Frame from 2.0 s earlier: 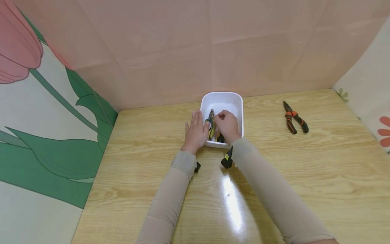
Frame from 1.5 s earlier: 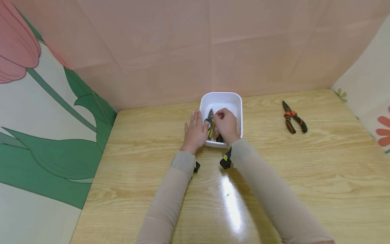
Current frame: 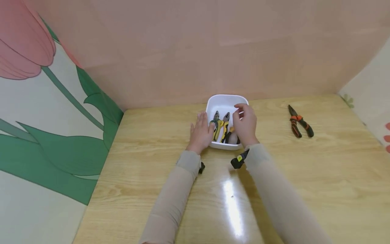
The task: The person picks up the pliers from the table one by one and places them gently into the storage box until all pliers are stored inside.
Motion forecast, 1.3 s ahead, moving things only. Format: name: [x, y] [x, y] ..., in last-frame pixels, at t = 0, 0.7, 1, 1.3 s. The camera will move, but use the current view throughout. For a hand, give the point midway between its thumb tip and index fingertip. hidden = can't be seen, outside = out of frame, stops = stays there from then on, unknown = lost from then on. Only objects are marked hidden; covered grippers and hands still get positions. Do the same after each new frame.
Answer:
right hand: [244, 109] [262, 108] [273, 106] unknown

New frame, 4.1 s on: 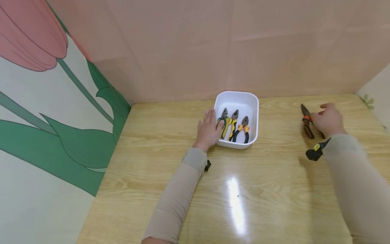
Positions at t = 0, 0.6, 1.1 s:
right hand: [327, 109] [325, 118] [326, 125]

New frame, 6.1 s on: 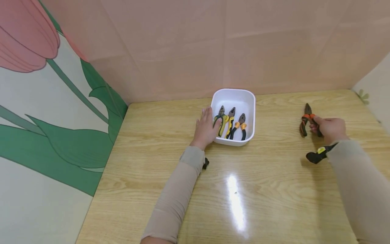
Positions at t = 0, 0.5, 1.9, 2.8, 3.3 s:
long-nose pliers with red and black handles: [308, 118] [311, 117] [304, 109] [293, 105] hidden
right hand: [321, 118] [323, 117] [315, 110] [304, 105] unknown

